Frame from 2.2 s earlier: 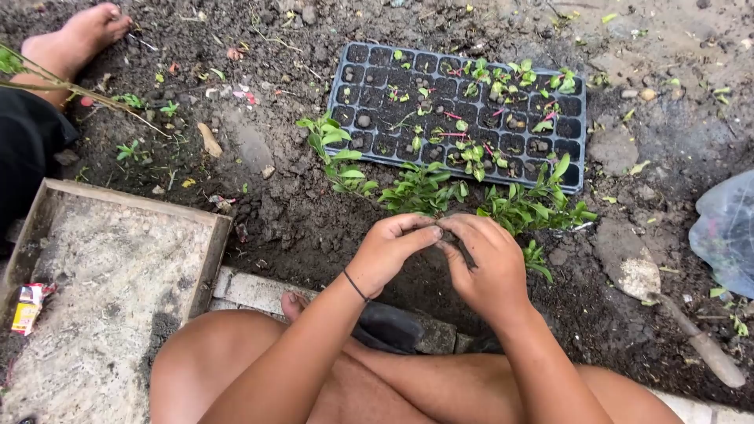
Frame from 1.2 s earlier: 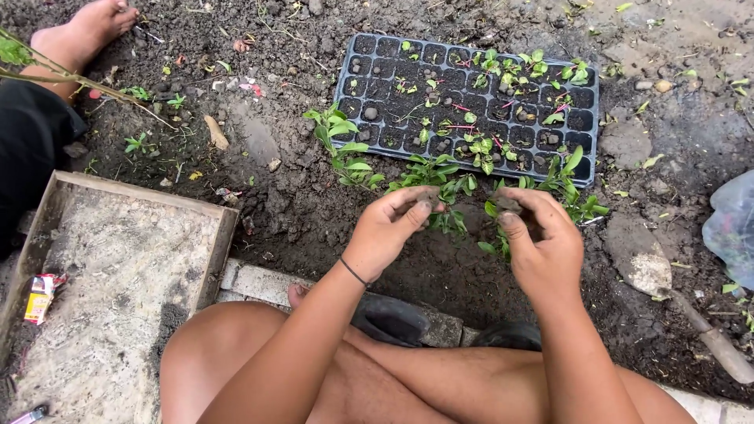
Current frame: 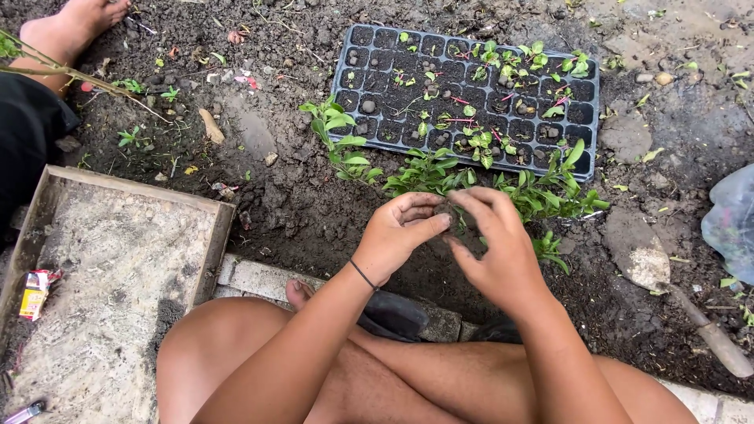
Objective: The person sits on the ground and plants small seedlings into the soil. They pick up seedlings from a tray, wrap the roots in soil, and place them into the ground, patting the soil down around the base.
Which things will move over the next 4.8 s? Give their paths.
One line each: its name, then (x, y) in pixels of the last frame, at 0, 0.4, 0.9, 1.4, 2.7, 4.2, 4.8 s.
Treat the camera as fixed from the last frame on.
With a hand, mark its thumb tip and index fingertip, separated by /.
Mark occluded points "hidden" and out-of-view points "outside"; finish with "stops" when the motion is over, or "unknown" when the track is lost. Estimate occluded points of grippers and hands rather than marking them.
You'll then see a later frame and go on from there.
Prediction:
lump of dark grey-brown mud: (450, 217) (459, 224) (457, 226) (459, 231) (434, 270) (435, 240) (437, 234)
left hand: (445, 218)/(438, 199) (454, 232)/(449, 203) (448, 222)/(442, 196) (451, 230)/(448, 206) (401, 265)/(396, 260) (392, 219)/(384, 193) (438, 237)/(437, 225)
right hand: (452, 242)/(453, 195) (454, 246)/(457, 202) (456, 244)/(457, 203) (446, 237)/(451, 221) (435, 264)/(433, 256) (420, 236)/(423, 219) (452, 234)/(452, 219)

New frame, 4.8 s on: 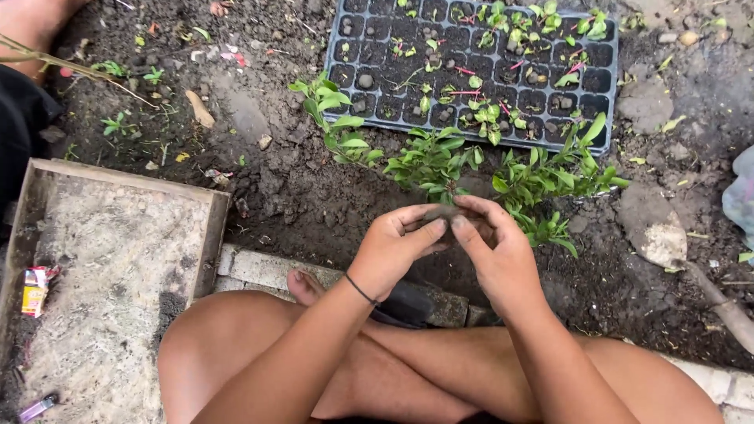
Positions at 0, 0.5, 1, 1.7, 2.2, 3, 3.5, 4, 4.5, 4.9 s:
lump of dark grey-brown mud: (444, 217) (444, 222) (443, 209) (438, 216) (418, 207) (412, 206) (435, 217) (446, 221) stops
left hand: (446, 221)/(444, 207) (438, 210)/(440, 205) (444, 220)/(439, 189) (453, 235)/(439, 192) (428, 211)/(413, 190) (423, 202)/(406, 187) (437, 215)/(434, 199) (456, 232)/(451, 201) (435, 212)/(449, 196) (428, 208)/(451, 193)
right hand: (461, 218)/(460, 200) (462, 212)/(457, 202) (450, 219)/(461, 195) (472, 210)/(468, 189) (462, 216)/(460, 207) (406, 253)/(435, 192) (467, 215)/(456, 196) (473, 213)/(467, 189) (482, 207)/(466, 186) (505, 208)/(463, 182)

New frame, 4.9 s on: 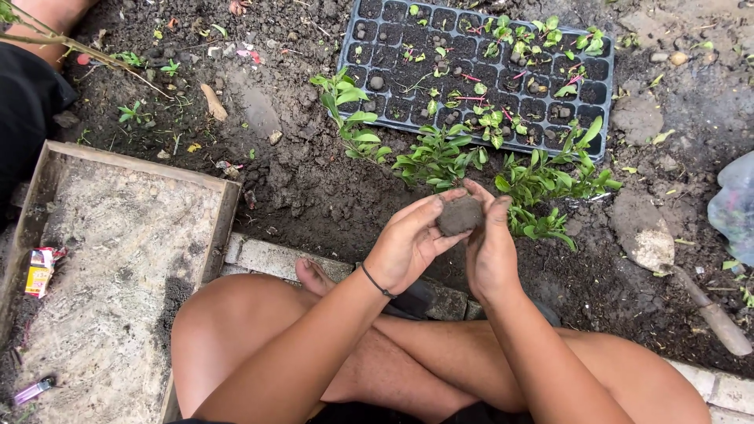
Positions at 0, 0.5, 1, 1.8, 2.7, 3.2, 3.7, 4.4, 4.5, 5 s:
lump of dark grey-brown mud: (459, 216) (459, 221) (462, 219) (451, 225) (466, 225) (444, 225) (439, 223) (447, 235) stops
left hand: (440, 201)/(461, 188) (438, 201)/(461, 193) (437, 198)/(464, 192) (414, 191)/(451, 179) (414, 190)/(451, 176) (399, 188)/(452, 173) (388, 181)/(450, 168) (417, 191)/(467, 181) (427, 197)/(470, 185) (427, 192)/(472, 186)
right hand: (513, 203)/(471, 179) (459, 205)/(466, 180) (461, 207)/(465, 180) (458, 212)/(463, 187) (456, 223)/(459, 195) (423, 235)/(438, 197) (460, 218)/(469, 185) (450, 215)/(471, 183) (451, 214)/(471, 183) (467, 207)/(484, 181)

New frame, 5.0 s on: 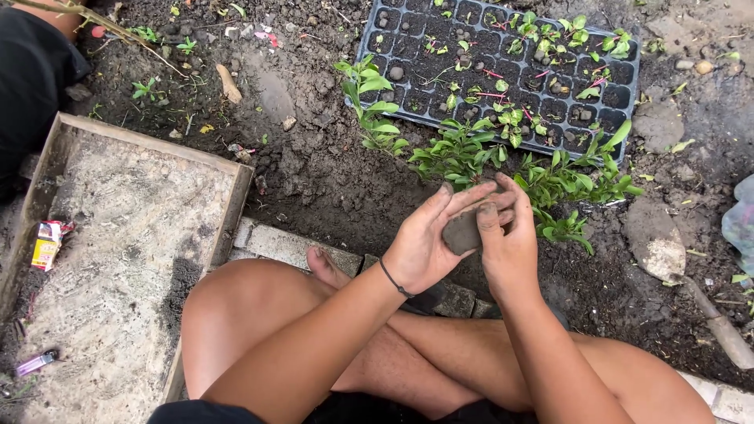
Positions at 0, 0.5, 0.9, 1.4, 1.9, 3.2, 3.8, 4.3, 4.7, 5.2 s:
left hand: (448, 187)/(492, 184) (443, 186)/(493, 183) (445, 189)/(491, 185) (434, 189)/(487, 183) (435, 199)/(481, 179) (428, 187)/(470, 164) (419, 187)/(472, 165) (421, 184)/(470, 160) (434, 195)/(482, 168) (430, 186)/(478, 168)
right hand: (486, 205)/(502, 179) (497, 211)/(498, 186) (481, 216)/(483, 196) (464, 223)/(464, 208) (454, 218)/(450, 233) (478, 228)/(450, 211) (439, 235)/(434, 225) (466, 227)/(437, 212) (440, 242)/(437, 222) (439, 239)/(436, 228)

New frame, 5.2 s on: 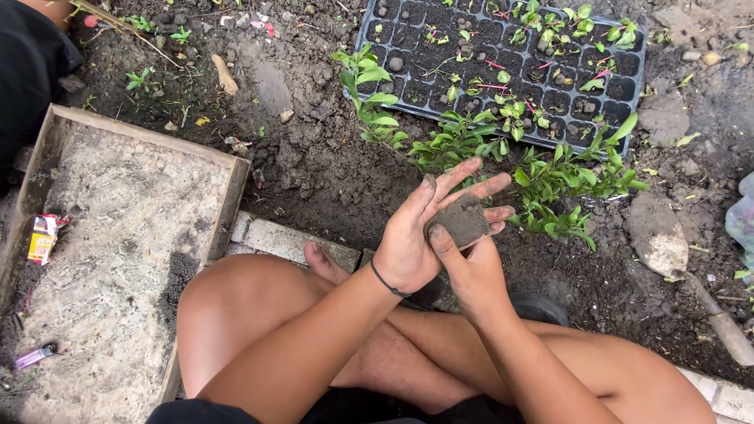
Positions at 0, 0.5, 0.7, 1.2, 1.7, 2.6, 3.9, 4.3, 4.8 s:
lump of dark grey-brown mud: (458, 223) (449, 219) (455, 228) (453, 229) (457, 231) (445, 222) (461, 205) (458, 208) (447, 216)
left hand: (427, 180)/(478, 162) (444, 186)/(465, 163) (446, 183)/(473, 172) (449, 188)/(466, 168) (451, 192)/(467, 172) (440, 181)/(458, 159) (459, 193)/(449, 146) (455, 191)/(444, 143) (449, 228)/(449, 162)
right hand: (437, 235)/(434, 223) (502, 217)/(528, 182) (487, 207)/(486, 178) (473, 215)/(485, 184) (479, 215)/(479, 202) (455, 234)/(457, 211) (466, 208)/(480, 201) (463, 213)/(479, 200) (472, 214)/(474, 202)

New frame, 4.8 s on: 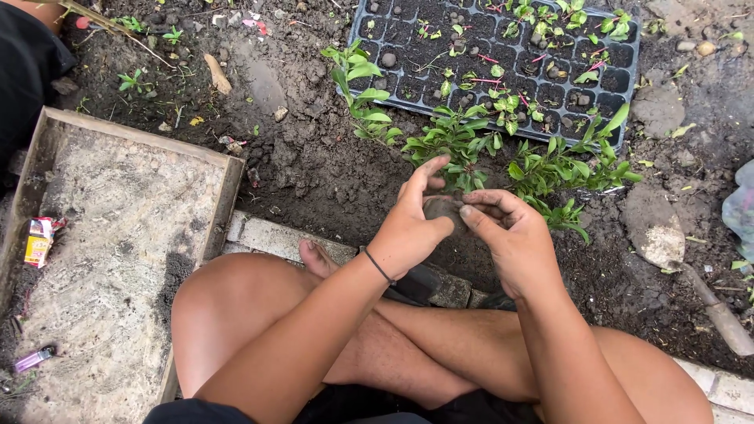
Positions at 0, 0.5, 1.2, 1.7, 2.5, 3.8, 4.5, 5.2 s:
lump of dark grey-brown mud: (444, 212) (448, 201) (441, 194) (447, 195) (443, 192) (385, 193) hidden hidden
left hand: (446, 224)/(445, 158) (456, 203)/(439, 160) (453, 196)/(432, 156) (454, 198)/(439, 156) (452, 194)/(436, 153) (381, 194)/(380, 183) (413, 165)/(426, 160) (412, 188)/(424, 178)
right hand: (469, 209)/(471, 198) (476, 201)/(483, 192) (469, 207)/(483, 190) (477, 201)/(489, 190) (478, 202)/(488, 189) (458, 265)/(457, 241) (449, 295)/(432, 269) (433, 267)/(416, 256)

